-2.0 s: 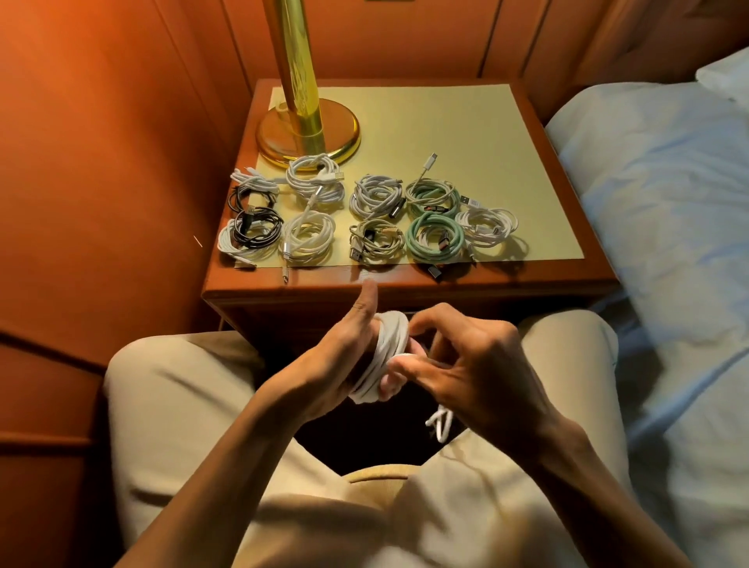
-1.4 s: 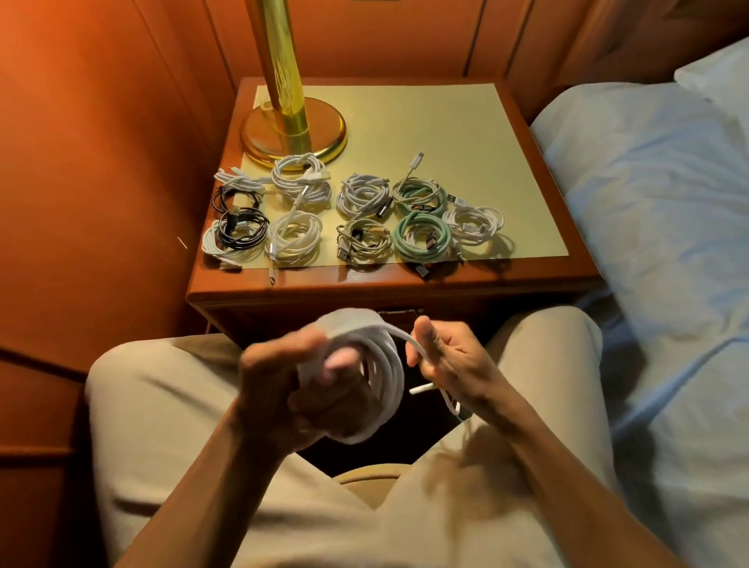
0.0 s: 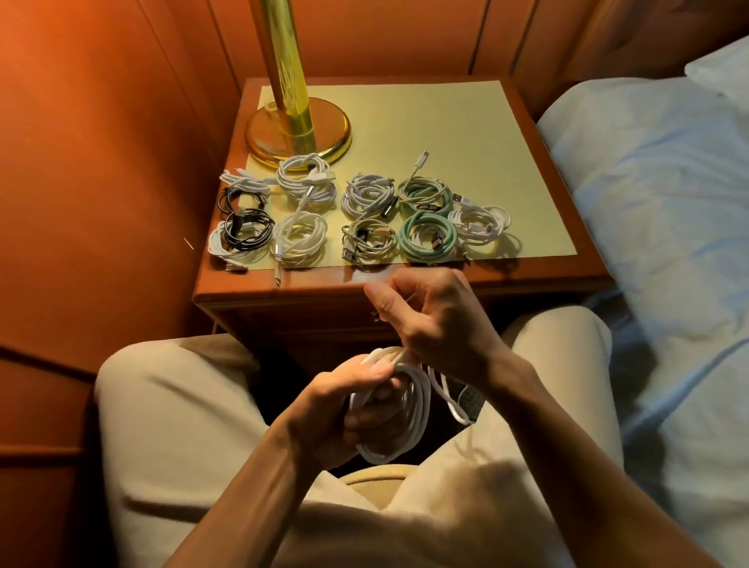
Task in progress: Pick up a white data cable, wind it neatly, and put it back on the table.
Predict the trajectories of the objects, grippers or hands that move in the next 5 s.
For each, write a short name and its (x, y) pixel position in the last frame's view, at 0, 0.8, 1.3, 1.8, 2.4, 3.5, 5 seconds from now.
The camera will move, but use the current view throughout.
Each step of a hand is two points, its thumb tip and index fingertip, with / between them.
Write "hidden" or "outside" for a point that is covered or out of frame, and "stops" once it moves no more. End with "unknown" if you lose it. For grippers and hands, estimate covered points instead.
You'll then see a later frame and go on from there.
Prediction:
white data cable: (393, 402) (332, 324) (246, 301) (375, 386) (257, 321) (412, 386) (420, 373)
left hand: (410, 371)/(395, 390) (297, 271)/(317, 292) (214, 250)/(224, 272) (377, 337)/(391, 360) (291, 283)/(287, 301) (395, 316)/(398, 360) (408, 313)/(407, 381)
right hand: (370, 279)/(384, 317) (375, 348)/(365, 342) (419, 368)/(415, 362) (339, 357)/(323, 352) (359, 425)/(338, 418) (413, 370)/(401, 363) (436, 322)/(425, 333)

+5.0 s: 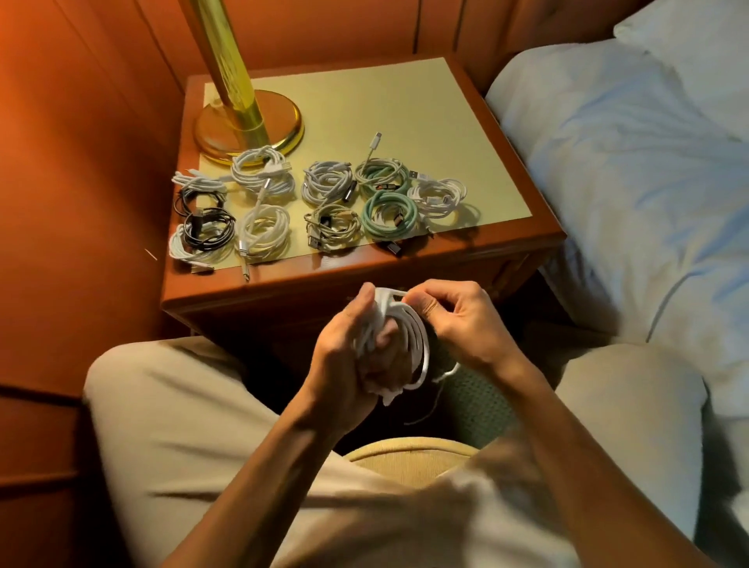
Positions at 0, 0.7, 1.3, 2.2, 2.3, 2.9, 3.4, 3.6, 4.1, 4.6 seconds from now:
white data cable: (394, 342) (348, 345) (388, 349) (392, 390) (402, 387) (401, 358) (394, 359) (403, 369) (392, 370) (390, 365)
left hand: (374, 285)/(380, 349) (367, 285)/(384, 340) (380, 292)/(393, 345) (431, 378)/(416, 386) (443, 350)/(422, 374) (419, 370)/(400, 334) (382, 334)/(396, 328) (399, 339)/(409, 339) (391, 352)/(397, 338) (375, 315)/(385, 322)
right hand: (405, 293)/(397, 306) (410, 347)/(414, 363) (415, 306)/(431, 344) (392, 318)/(384, 365) (411, 298)/(392, 356) (435, 292)/(434, 353) (407, 317)/(404, 322) (394, 340)/(393, 335) (400, 329)/(394, 339) (399, 333)/(391, 331)

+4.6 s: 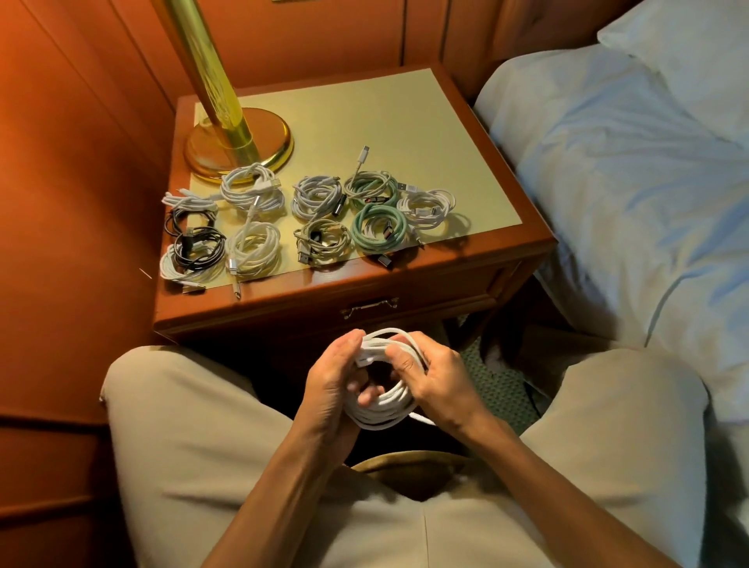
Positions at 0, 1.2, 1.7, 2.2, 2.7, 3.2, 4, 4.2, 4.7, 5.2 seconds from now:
white data cable: (383, 379) (393, 430) (397, 388) (384, 390) (391, 396) (391, 393) (363, 368) (362, 362) (387, 366) (396, 363)
left hand: (366, 331)/(377, 336) (418, 409)/(402, 372) (375, 348)/(373, 347) (378, 347)/(366, 346) (387, 354)/(381, 360) (384, 353)/(379, 360) (358, 337)/(345, 340) (337, 330)/(337, 336) (360, 324)/(371, 329) (382, 349)/(400, 323)
right hand: (391, 346)/(384, 344) (431, 340)/(408, 338) (392, 392)/(382, 382) (393, 404)/(376, 359) (391, 401)/(383, 370) (381, 378)/(388, 369) (446, 330)/(415, 343) (447, 339)/(438, 355) (377, 375)/(378, 344) (410, 366)/(414, 363)

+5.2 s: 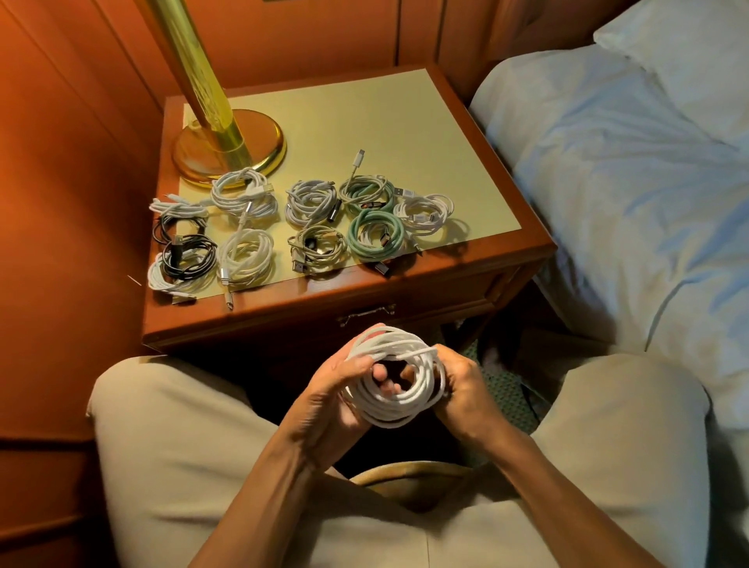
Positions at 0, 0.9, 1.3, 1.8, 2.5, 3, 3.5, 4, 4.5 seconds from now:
white data cable: (394, 376) (376, 366) (367, 391) (392, 431) (357, 389) (384, 387) (371, 374) (377, 407) (388, 401)
left hand: (381, 366)/(398, 335) (391, 385)/(373, 327) (359, 411)/(375, 329) (377, 432)/(426, 346) (354, 337)/(357, 325) (374, 340)/(382, 337) (347, 350)/(358, 326) (372, 390)/(396, 335) (387, 351)/(390, 344)
right hand: (408, 377)/(413, 374) (387, 405)/(384, 408) (429, 337)/(409, 332) (417, 321)/(425, 353) (456, 316)/(457, 333) (462, 411)/(437, 423) (473, 383)/(461, 358) (407, 333)/(373, 360) (394, 345)/(380, 371)

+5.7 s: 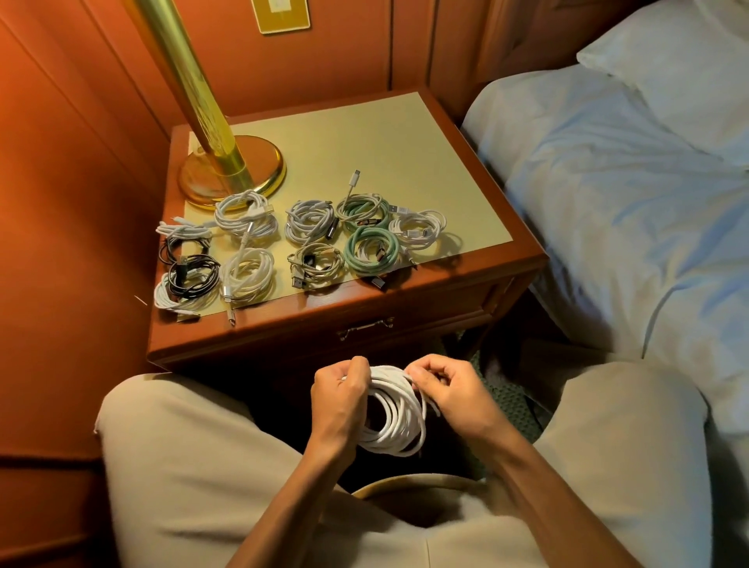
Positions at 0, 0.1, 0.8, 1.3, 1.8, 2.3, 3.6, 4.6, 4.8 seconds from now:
white data cable: (390, 410) (392, 414) (396, 381) (396, 380) (400, 373) (385, 391) (320, 379) (385, 398) (389, 398)
left hand: (365, 361)/(361, 390) (367, 361)/(370, 391) (371, 337)/(379, 362) (366, 339)/(369, 371) (374, 328)/(384, 351) (371, 336)/(369, 372) (291, 341)/(294, 377) (364, 368)/(375, 378) (365, 365)/(377, 382)
right hand: (409, 367)/(400, 379) (407, 381)/(398, 389) (394, 392)/(391, 337) (417, 369)/(425, 346) (396, 390)/(391, 388) (430, 389)/(441, 401) (469, 384)/(480, 354) (405, 385)/(395, 379) (414, 382)/(396, 385)

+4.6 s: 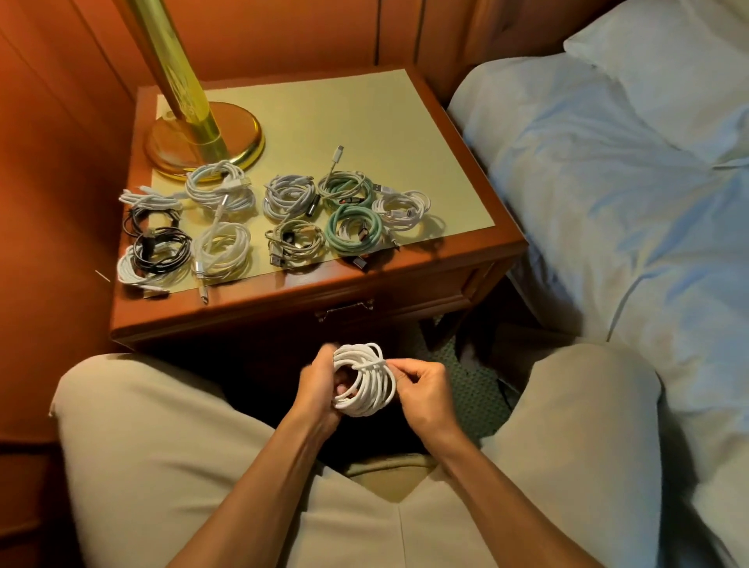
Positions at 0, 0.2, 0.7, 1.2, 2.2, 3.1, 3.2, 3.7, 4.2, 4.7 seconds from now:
white data cable: (364, 379) (368, 380) (355, 403) (336, 396) (336, 367) (400, 368) (408, 365) (464, 340) (478, 334) (405, 345)
left hand: (343, 350)/(354, 360) (344, 347)/(356, 364) (348, 347)/(352, 375) (328, 348)/(331, 368) (324, 361)/(327, 372) (381, 377)/(386, 373) (381, 378)/(376, 392) (393, 374)/(377, 399) (377, 360)/(365, 395) (378, 365)/(390, 380)
right hand: (384, 367)/(374, 361) (393, 364)/(375, 367) (349, 364)/(355, 371) (325, 362)/(314, 377) (325, 359)/(319, 366) (397, 357)/(388, 364) (406, 353)/(398, 359) (471, 323)/(462, 332) (489, 316)/(482, 323) (411, 334)/(399, 347)

